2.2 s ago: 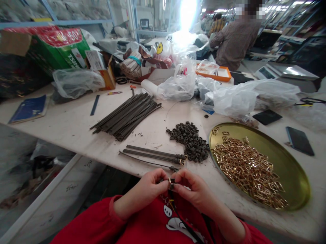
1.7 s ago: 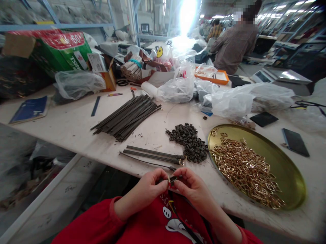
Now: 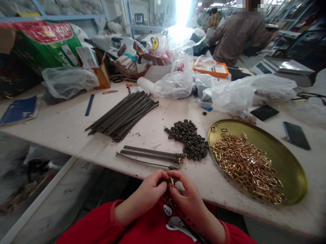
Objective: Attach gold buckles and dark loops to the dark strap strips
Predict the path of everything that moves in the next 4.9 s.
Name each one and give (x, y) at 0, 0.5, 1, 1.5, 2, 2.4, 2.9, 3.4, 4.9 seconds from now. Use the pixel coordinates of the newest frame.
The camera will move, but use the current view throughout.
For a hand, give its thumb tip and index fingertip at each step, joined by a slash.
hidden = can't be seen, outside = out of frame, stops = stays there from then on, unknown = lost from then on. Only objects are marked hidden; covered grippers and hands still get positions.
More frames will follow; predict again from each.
dark strap strip: (168, 182) (166, 167) (173, 182) (170, 168) (163, 151) (168, 159) (165, 167) (159, 157) (165, 168)
gold buckle: (172, 182) (172, 177) (177, 181) (171, 176) (169, 162) hidden hidden hidden hidden
small dark loop: hidden hidden hidden (189, 152) (184, 145) (174, 157) (175, 161) (170, 160) (172, 170)
left hand: (167, 185)/(171, 185) (167, 181)/(170, 180) (172, 184)/(177, 174) (171, 175)/(175, 177) (170, 161)/(172, 163) (170, 158)/(173, 160) (167, 162)/(170, 164) (166, 160)/(169, 163) (171, 176)/(177, 161)
right hand: (172, 186)/(166, 176) (172, 178)/(173, 176) (177, 178)/(175, 179) (188, 152)/(186, 155) (186, 146)/(185, 146) (176, 160)/(176, 155) (177, 165)/(177, 163) (175, 163)/(171, 159) (172, 170)/(172, 156)

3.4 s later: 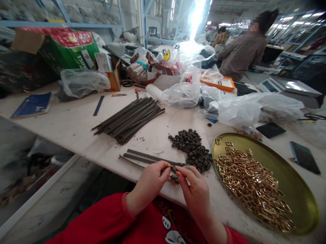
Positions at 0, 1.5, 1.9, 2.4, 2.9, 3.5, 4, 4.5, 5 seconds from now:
dark strap strip: (171, 167) (172, 182) (171, 183) (176, 199) (171, 201) (169, 200) (160, 163) (152, 158) (152, 158)
gold buckle: hidden hidden (181, 183) (187, 200) (188, 196) (178, 199) hidden hidden hidden
small dark loop: (174, 169) (176, 180) (177, 184) (177, 191) (178, 197) (173, 203) hidden hidden hidden
dark strap strip: hidden hidden hidden hidden hidden hidden hidden (135, 116) (169, 152)
left hand: (170, 168)/(173, 171) (174, 186)/(181, 170) (175, 186)/(176, 171) (180, 203)/(178, 207) (174, 205)/(176, 204) (174, 205)/(177, 196) (166, 168)/(165, 169) (139, 121)/(138, 121) (148, 151)/(154, 147)
right hand: (179, 173)/(175, 168) (176, 180)/(176, 165) (176, 183)/(175, 171) (178, 200)/(179, 200) (182, 194)/(179, 194) (177, 202)/(171, 196) (179, 174)/(174, 168) (172, 173)/(170, 165) (207, 158)/(201, 154)

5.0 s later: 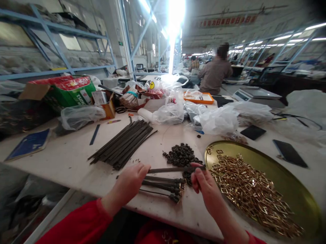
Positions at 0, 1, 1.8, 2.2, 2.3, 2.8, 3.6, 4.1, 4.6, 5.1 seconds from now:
dark strap strip: (163, 170) (151, 198) (154, 210) (156, 205) (156, 204) (165, 198) (169, 199) (175, 195) (169, 182) (169, 187)
small dark loop: hidden (181, 164) (177, 180) (176, 180) (176, 180) (172, 193) (171, 199) hidden hidden hidden
left hand: (144, 172)/(149, 168) (158, 191)/(164, 189) (163, 204)/(171, 204) (161, 204)/(170, 207) (160, 204)/(169, 207) (164, 200)/(168, 211) (167, 202)/(170, 215) (173, 202)/(174, 214) (171, 185)/(170, 193) (171, 190)/(169, 200)
right hand: (197, 170)/(193, 168) (183, 165)/(183, 166) (180, 180)/(179, 176) (178, 182)/(177, 176) (178, 183)/(177, 178) (174, 192)/(174, 191) (173, 200)/(172, 198) (177, 197)/(177, 193) (204, 169)/(203, 171) (215, 164)/(214, 165)

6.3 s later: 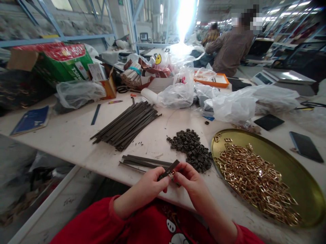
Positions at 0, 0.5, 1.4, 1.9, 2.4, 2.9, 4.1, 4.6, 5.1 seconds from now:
dark strap strip: (164, 174) (164, 174) (165, 179) (168, 183) (168, 185) (169, 182) (173, 188) (173, 187) (170, 183)
gold buckle: (172, 174) (174, 178) (179, 173) (171, 183) (169, 185) (170, 182) (173, 188) (173, 187) (171, 182)
left hand: (170, 178)/(168, 186) (173, 176)/(168, 188) (165, 181)/(165, 190) (174, 187)/(172, 190) (175, 186)/(170, 190) (173, 185)/(169, 187) (172, 191)/(174, 198) (172, 191)/(175, 199) (169, 186)/(175, 193)
right hand: (174, 173)/(175, 168) (175, 178)/(174, 178) (181, 174)/(180, 169) (174, 181)/(173, 181) (173, 181)/(175, 187) (173, 179)/(172, 180) (176, 199)/(179, 197) (178, 191)/(177, 194) (177, 191)/(172, 180)

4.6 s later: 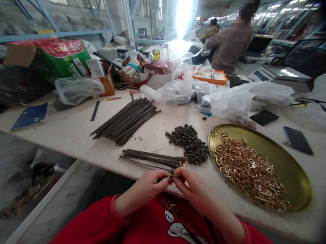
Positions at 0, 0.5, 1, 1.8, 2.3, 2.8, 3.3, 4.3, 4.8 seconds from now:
dark strap strip: (170, 176) (168, 172) (163, 173) (163, 163) (166, 152) (168, 161) (168, 164) stops
gold buckle: (170, 176) (168, 172) (169, 173) hidden hidden hidden hidden hidden (168, 163)
small dark loop: hidden hidden hidden (177, 141) (172, 150) (172, 160) (171, 164) (170, 162) (170, 166)
left hand: (169, 180)/(172, 187) (167, 175)/(172, 181) (164, 176)/(169, 169) (167, 163)/(167, 168) (166, 153)/(167, 159) (167, 162)/(168, 168) (166, 164)/(167, 170) (166, 165)/(169, 168) (166, 168)/(171, 155)
right hand: (175, 179)/(174, 182) (174, 180)/(169, 170) (174, 178)/(172, 180) (178, 142)/(178, 142) (173, 149)/(175, 152) (173, 161)/(176, 159) (173, 161)/(175, 164) (170, 161)/(172, 161) (175, 161)/(169, 160)

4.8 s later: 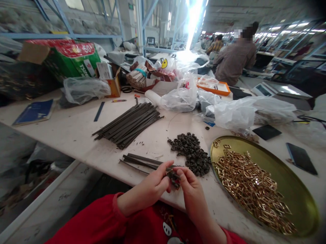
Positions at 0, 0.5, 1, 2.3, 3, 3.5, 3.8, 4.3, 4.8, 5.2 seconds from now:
dark strap strip: (169, 173) (166, 182) (168, 187) (174, 198) (176, 204) (171, 203) (170, 201) (169, 204) stops
gold buckle: (172, 172) (169, 180) (177, 181) (188, 200) (182, 203) (180, 206) (177, 204) stops
small dark loop: (173, 176) (172, 180) (172, 184) (177, 198) (178, 205) (175, 204) (173, 201) (172, 204) stops
left hand: (169, 177)/(174, 163) (169, 179)/(166, 167) (174, 192)/(167, 190) (178, 202)/(179, 210) (178, 209)/(181, 219) (172, 206)/(167, 221) (174, 205)/(175, 215) (171, 208)/(167, 223) (173, 210)/(176, 217) (172, 210)/(174, 214)
right hand: (179, 171)/(172, 169) (170, 180)/(164, 173) (178, 179)/(174, 177) (179, 200)/(173, 195) (184, 201)/(174, 198) (184, 201)/(177, 206) (181, 198)/(173, 201) (181, 201)/(176, 200) (184, 203)/(182, 205) (174, 211)/(174, 206)

